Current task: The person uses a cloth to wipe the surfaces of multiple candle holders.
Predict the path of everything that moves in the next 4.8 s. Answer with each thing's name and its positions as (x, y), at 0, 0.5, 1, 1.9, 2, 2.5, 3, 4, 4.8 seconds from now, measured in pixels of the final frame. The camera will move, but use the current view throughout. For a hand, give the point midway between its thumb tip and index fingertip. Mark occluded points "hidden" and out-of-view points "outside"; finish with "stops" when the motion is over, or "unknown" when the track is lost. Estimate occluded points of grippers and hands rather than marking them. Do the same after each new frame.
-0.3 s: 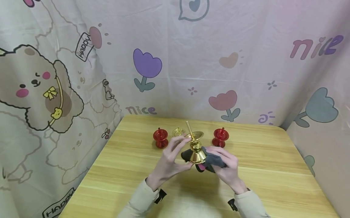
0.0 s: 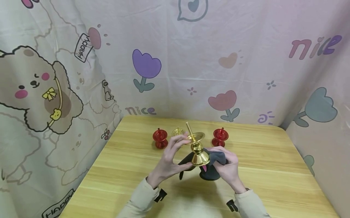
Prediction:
gold candle holder: (198, 149) (194, 146) (197, 145) (197, 145) (197, 145) (193, 151) (196, 154) (200, 136) (202, 135)
gray and pink cloth: (211, 164) (208, 158) (209, 159) (210, 161) (210, 162) (208, 163) (210, 168) (227, 171) (226, 172)
left hand: (188, 153) (189, 152) (187, 151) (189, 149) (188, 149) (187, 145) (191, 149) (199, 132) (200, 132)
right hand: (207, 156) (203, 155) (205, 155) (208, 155) (207, 155) (204, 159) (206, 162) (227, 160) (225, 162)

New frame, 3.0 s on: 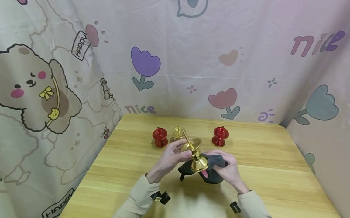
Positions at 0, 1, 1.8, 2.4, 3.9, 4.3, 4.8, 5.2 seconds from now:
gold candle holder: (196, 154) (201, 134) stops
gold candle holder: (178, 134) (178, 134) (178, 134) (178, 134) (181, 136) (187, 143) (196, 159) (198, 157)
gray and pink cloth: (210, 167) (227, 170) (226, 171) (222, 168) (220, 165) (221, 159) (214, 162) (210, 163)
left hand: (191, 148) (199, 131) (200, 131) (187, 138) (177, 134) (184, 139) (196, 151) (195, 152)
right hand: (207, 161) (228, 159) (225, 161) (224, 159) (223, 155) (224, 152) (215, 150) (206, 150)

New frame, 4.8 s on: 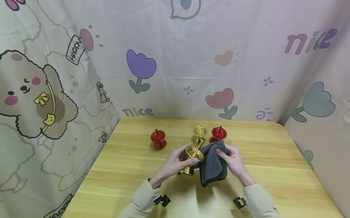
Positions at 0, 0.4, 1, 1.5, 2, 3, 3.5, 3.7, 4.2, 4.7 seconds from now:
gray and pink cloth: (212, 163) (207, 163) (204, 165) (203, 166) (204, 166) (204, 167) (206, 165) (204, 168) (206, 166) (201, 169)
right hand: (212, 150) (204, 151) (196, 153) (198, 152) (198, 152) (197, 153) (203, 149) (198, 153) (203, 149) (195, 161)

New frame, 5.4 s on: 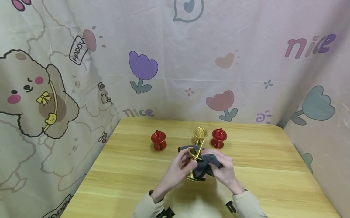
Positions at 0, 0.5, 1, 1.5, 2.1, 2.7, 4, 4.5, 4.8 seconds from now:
left hand: (193, 157) (192, 163) (194, 164) (193, 163) (193, 163) (192, 163) (193, 164) (191, 162) (190, 159)
right hand: (202, 160) (205, 157) (206, 157) (205, 156) (206, 157) (206, 157) (206, 158) (206, 152) (207, 155)

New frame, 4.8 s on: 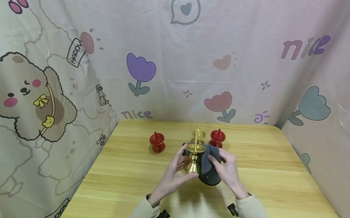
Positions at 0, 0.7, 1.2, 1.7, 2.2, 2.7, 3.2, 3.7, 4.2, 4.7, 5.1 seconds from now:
right hand: (205, 156) (200, 162) stops

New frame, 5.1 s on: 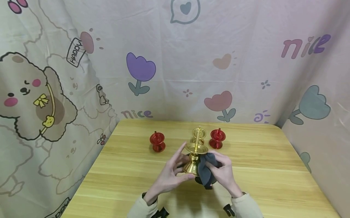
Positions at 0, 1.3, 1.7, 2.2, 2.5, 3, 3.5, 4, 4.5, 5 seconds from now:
gold candle holder: (194, 158) (191, 152) stops

